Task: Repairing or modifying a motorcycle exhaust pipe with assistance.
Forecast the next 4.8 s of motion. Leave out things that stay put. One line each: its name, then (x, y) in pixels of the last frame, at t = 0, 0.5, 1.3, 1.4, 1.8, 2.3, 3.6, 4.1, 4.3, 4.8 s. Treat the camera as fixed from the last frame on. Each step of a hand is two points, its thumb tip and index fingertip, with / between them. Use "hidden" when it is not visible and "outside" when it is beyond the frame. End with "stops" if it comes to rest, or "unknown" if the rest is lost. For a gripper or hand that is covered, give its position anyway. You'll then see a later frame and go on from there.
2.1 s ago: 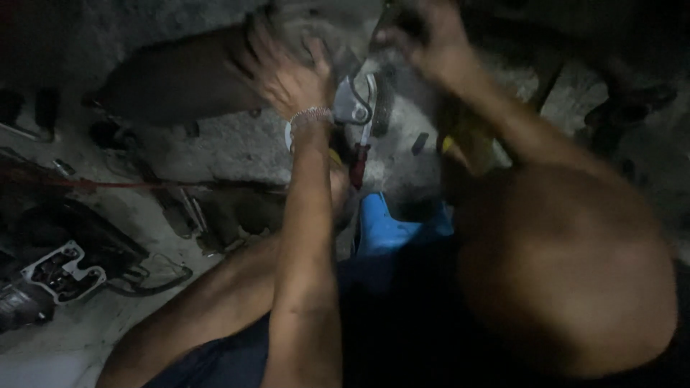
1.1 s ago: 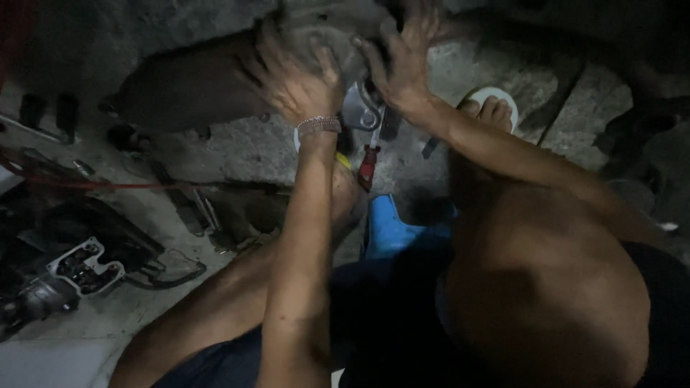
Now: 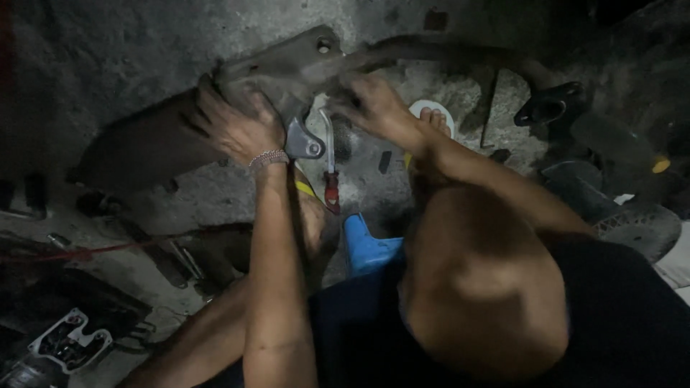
rusty motorcycle exhaust pipe with muffler: (282, 88) (272, 86) (271, 85) (273, 87) (271, 90) (270, 85) (259, 66) (266, 75) (265, 70) (261, 68)
small dark piece of sandpaper: (343, 99) hidden hidden hidden hidden (326, 79) (303, 57) (306, 78) (316, 74) (303, 75)
left hand: (255, 88)/(200, 84) (248, 86)/(196, 80) (231, 90)/(200, 79) (233, 91)/(200, 79) (243, 93)/(200, 79) (242, 82)/(197, 72) (246, 73)/(196, 60) (244, 70)/(200, 61) (247, 72)/(204, 61) (243, 67)/(199, 57)
right hand: (342, 107)/(342, 90) (413, 58)/(411, 55) (433, 50)/(433, 48) (430, 50)/(431, 48) (445, 54)/(445, 53) (313, 84)/(315, 71) (300, 53)/(307, 35) (311, 80)/(291, 59) (323, 95)/(296, 67) (304, 81)/(284, 59)

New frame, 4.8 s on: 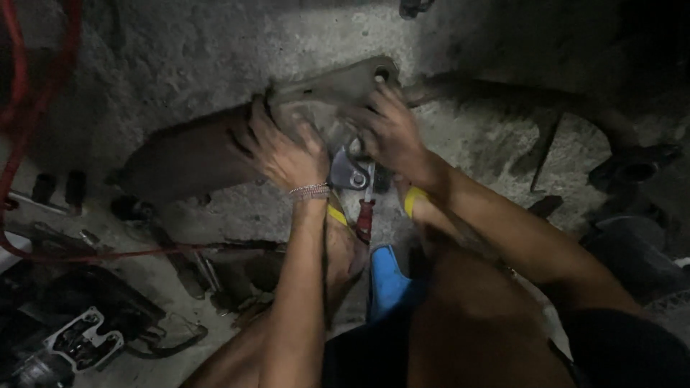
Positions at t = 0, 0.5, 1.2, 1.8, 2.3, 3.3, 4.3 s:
small dark piece of sandpaper: (360, 121) (394, 138) (374, 135) (395, 150) (374, 122) (374, 125) (393, 148)
right hand: (359, 125)/(343, 105) (387, 138)/(378, 123) (360, 127)/(358, 117) (384, 141)/(381, 132) (361, 122)/(361, 112) (362, 117)/(365, 103) (384, 140)/(387, 131)

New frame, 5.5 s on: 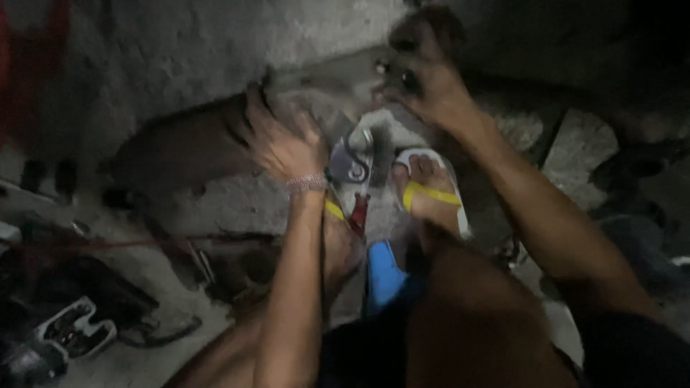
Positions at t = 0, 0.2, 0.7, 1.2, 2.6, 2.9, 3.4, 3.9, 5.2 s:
small dark piece of sandpaper: (405, 81) (398, 71) (406, 70) (381, 81) (421, 117) (417, 105) (399, 94) (387, 98) (376, 105)
right hand: (377, 99)/(376, 56) (382, 94)/(379, 47) (391, 90)/(398, 45) (377, 96)/(391, 43) (421, 115)/(410, 94) (420, 120)/(404, 95) (413, 123)/(391, 101) (390, 129)/(367, 105) (380, 112)/(374, 88)

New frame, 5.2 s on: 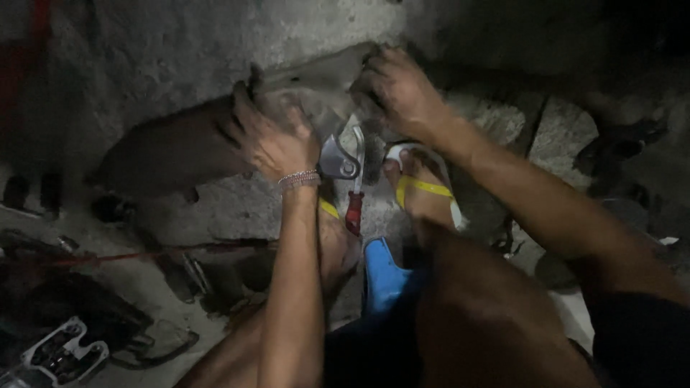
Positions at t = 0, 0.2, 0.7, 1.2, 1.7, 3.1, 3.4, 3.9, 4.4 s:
small dark piece of sandpaper: (369, 93) (375, 92) (373, 96) (381, 85) (395, 92) (378, 87) (388, 84) (381, 104) (379, 104)
left hand: (294, 98)/(238, 91) (291, 94)/(240, 80) stops
right hand: (373, 100)/(367, 76) (371, 105)/(366, 85) (367, 102)/(365, 83) (390, 100)/(370, 74) (401, 101)/(380, 83) (382, 108)/(366, 88) (387, 99)/(372, 87) (365, 105)/(365, 94) (363, 103)/(360, 93)

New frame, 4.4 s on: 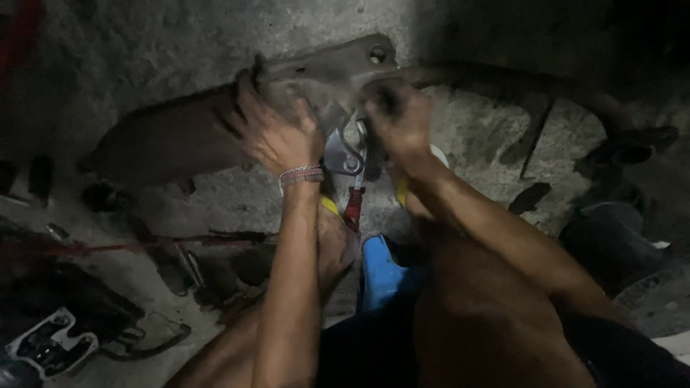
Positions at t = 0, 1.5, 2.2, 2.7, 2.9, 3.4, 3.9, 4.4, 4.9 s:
small dark piece of sandpaper: (382, 101) (372, 100) (391, 97) (397, 74) (380, 76) (423, 103) (420, 101) (413, 99) (359, 80)
right hand: (366, 100)/(362, 89) (363, 93)/(359, 84) (394, 105)/(386, 79) (406, 90)/(393, 68) (399, 94)/(383, 75) (414, 101)/(417, 86) (391, 98)/(399, 84) (407, 86)/(414, 70) (348, 75)/(347, 66)

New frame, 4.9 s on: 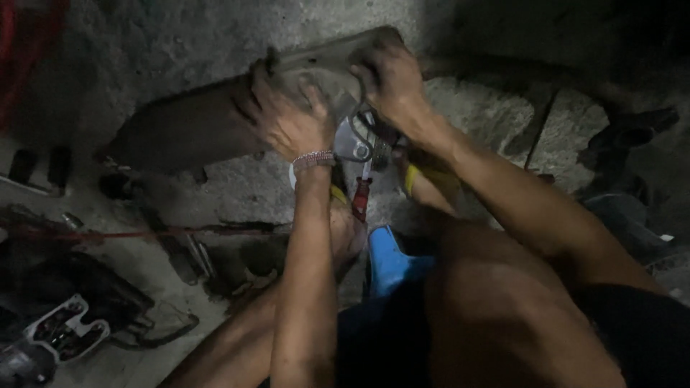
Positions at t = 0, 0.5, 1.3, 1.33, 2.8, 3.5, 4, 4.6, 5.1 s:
rusty motorcycle exhaust pipe with muffler: (327, 78) (326, 81) (322, 91) (322, 92) (333, 67) (345, 66) (339, 71) (339, 66) (336, 61)
small dark piece of sandpaper: (371, 73) (393, 76) hidden hidden hidden (408, 70) (397, 70) (404, 62) (397, 72)
left hand: (309, 75)/(258, 61) (302, 79)/(262, 63) (277, 149)/(244, 61) (277, 152)/(245, 64) (320, 131)/(263, 46) (361, 99)/(289, 33) stops
right hand: (361, 67)/(360, 59) (381, 69)/(384, 58) (461, 68)/(460, 61) (461, 69)/(460, 58) (437, 114)/(438, 98) (384, 51)/(396, 53) (382, 61)/(386, 52) (390, 53)/(396, 42) (383, 73)/(390, 51)

